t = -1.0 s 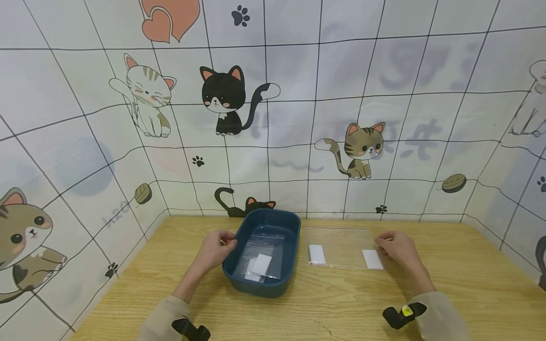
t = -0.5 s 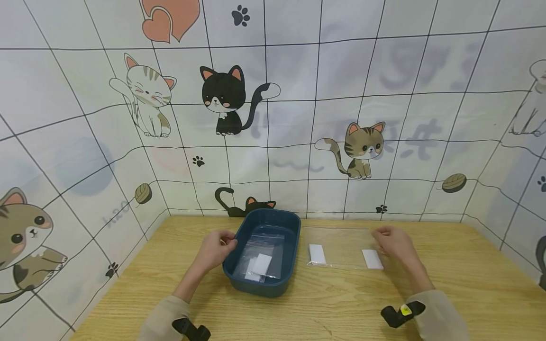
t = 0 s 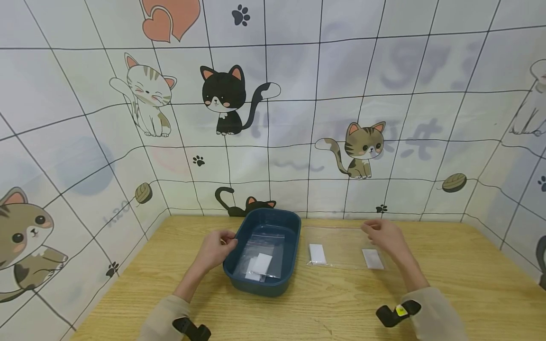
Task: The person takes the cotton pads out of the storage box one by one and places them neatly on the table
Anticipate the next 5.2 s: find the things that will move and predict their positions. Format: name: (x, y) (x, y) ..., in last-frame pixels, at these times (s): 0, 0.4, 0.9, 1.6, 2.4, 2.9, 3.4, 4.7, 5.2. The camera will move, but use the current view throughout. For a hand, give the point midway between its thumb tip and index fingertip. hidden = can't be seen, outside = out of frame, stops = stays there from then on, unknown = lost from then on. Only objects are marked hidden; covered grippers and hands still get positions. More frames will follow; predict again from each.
right hand: (368, 226) (358, 223) (345, 222) (324, 225) (307, 227) (293, 227) (285, 231) (277, 246) (274, 248)

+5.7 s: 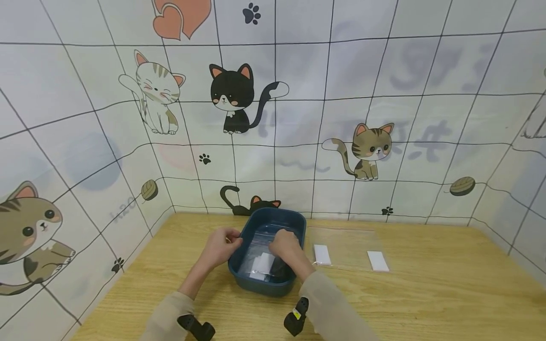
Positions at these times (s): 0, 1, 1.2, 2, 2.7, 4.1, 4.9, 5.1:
clear zip bag with white cotton pad: (267, 259) (262, 255) (262, 253) (261, 249) (262, 249) (281, 238) (298, 237) (304, 237)
right hand: (279, 248) (282, 244) (281, 245) (276, 239) (276, 228) (292, 217) (309, 213) (314, 211)

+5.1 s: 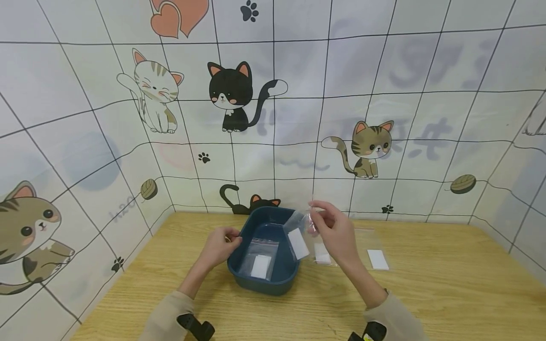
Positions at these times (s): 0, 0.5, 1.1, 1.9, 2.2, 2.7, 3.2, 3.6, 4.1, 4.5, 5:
clear zip bag with white cotton pad: (303, 236) (315, 236) (330, 236) (355, 233) (366, 231) (378, 229) (389, 232) (395, 239) (399, 243) (406, 247) (410, 248)
right hand: (313, 210) (326, 209) (343, 211) (368, 207) (378, 205) (389, 203) (401, 207) (403, 213) (408, 221) (413, 226) (427, 231)

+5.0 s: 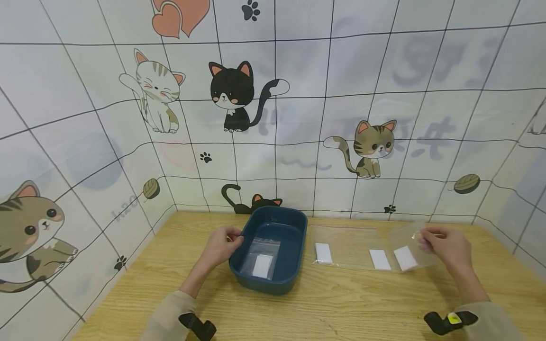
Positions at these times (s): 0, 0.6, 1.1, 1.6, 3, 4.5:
right hand: (430, 232) (430, 235) (431, 240) (429, 241) (418, 225) (375, 214)

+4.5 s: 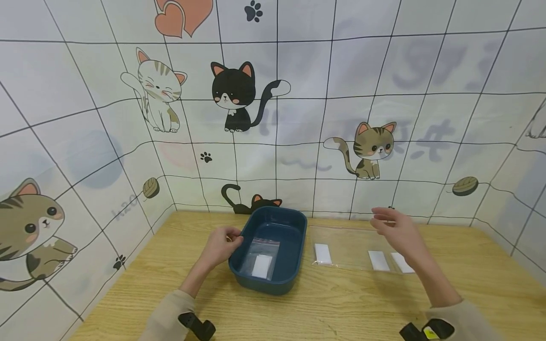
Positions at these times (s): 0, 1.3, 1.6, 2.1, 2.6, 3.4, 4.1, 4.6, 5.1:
right hand: (375, 215) (336, 215) (324, 217) (311, 219) (301, 224) (289, 228) (281, 232) (277, 244) (275, 247)

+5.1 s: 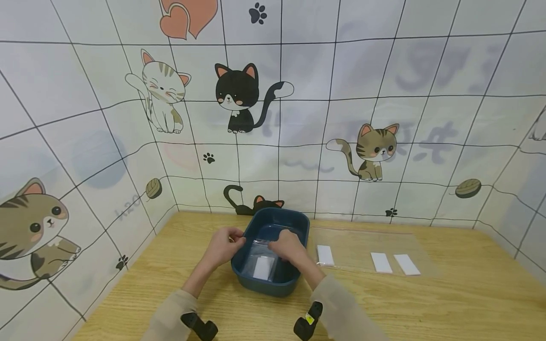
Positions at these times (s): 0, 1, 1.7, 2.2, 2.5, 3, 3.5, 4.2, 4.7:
clear zip bag with white cotton pad: (263, 261) (260, 261) (261, 251) (263, 242) (264, 238) (271, 233) (283, 230) (299, 229) (311, 228)
right hand: (277, 248) (279, 253) (274, 236) (274, 227) (275, 224) (283, 219) (294, 216) (311, 213) (324, 212)

